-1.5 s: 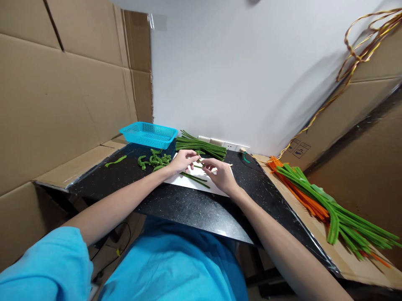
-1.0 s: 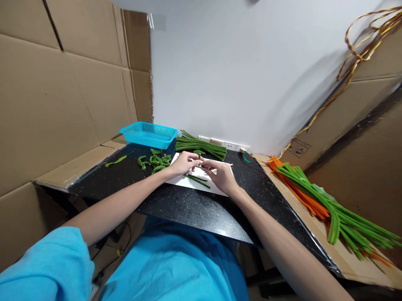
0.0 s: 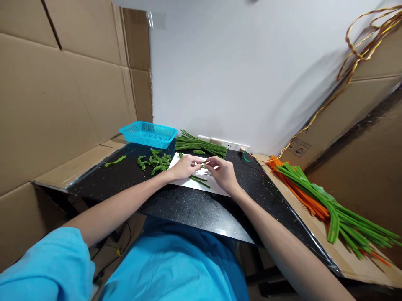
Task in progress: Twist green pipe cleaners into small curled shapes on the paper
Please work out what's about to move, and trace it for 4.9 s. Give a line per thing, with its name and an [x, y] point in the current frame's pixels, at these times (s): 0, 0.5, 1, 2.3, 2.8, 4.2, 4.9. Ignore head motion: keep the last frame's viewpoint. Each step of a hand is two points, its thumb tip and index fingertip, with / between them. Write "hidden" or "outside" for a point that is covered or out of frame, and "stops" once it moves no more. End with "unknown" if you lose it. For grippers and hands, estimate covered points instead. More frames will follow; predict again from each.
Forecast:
left hand: [202, 167]/[209, 166] [206, 160]/[204, 161] [206, 164]/[205, 164] [206, 163]/[207, 161] [207, 163]/[207, 163] [205, 167]/[207, 165] [206, 173]/[205, 174]

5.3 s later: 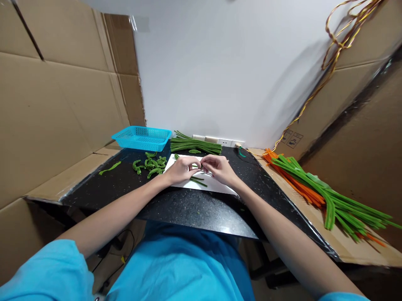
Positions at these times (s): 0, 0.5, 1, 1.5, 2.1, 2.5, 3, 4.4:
left hand: [200, 170]/[200, 170] [201, 166]/[201, 163] [198, 166]/[198, 167] [198, 166]/[200, 166] [203, 163]/[203, 159] [202, 163]/[202, 161] [203, 164]/[201, 163] [195, 162]/[198, 164]

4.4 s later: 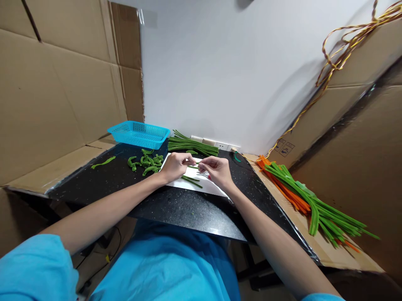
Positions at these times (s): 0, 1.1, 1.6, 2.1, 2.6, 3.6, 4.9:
left hand: [192, 162]/[195, 164] [202, 163]/[198, 164] stops

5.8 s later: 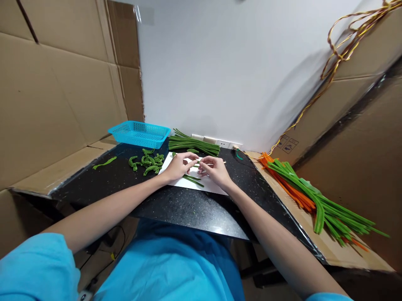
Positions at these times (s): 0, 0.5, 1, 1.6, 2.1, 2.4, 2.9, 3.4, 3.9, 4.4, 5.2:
left hand: [199, 161]/[199, 159] [199, 162]/[199, 158] [200, 163]/[197, 160] [201, 165]/[199, 164] [203, 163]/[196, 172] [202, 161]/[197, 169] [205, 161]/[200, 168] [204, 164]/[199, 171] [203, 161]/[197, 170] [201, 158]/[194, 168] [201, 159]/[196, 165]
right hand: [197, 162]/[199, 165] [195, 165]/[197, 169] [198, 163]/[200, 168] [200, 165]/[201, 170] [202, 160]/[202, 166] [199, 163]/[201, 169] [204, 160]/[204, 164] [203, 161]/[203, 166] [201, 158]/[201, 156] [199, 162]/[198, 161] [199, 162]/[198, 160]

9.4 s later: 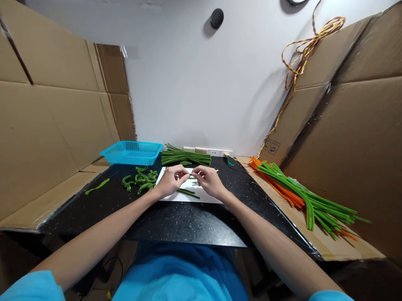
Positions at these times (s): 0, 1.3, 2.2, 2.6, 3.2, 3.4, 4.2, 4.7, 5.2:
left hand: [191, 175]/[189, 179] [190, 172]/[188, 179] [194, 174]/[190, 180] [195, 176]/[193, 182] [189, 184]/[190, 189] [190, 180]/[187, 188] [188, 177]/[187, 183] [188, 180]/[184, 187] [188, 178]/[184, 187]
right hand: [190, 172]/[192, 177] [193, 172]/[192, 174] [196, 176]/[194, 177] [195, 175]/[193, 178] [191, 180]/[194, 184] [191, 180]/[192, 179] [193, 176]/[190, 177] [196, 178]/[187, 182] [186, 175]/[189, 182]

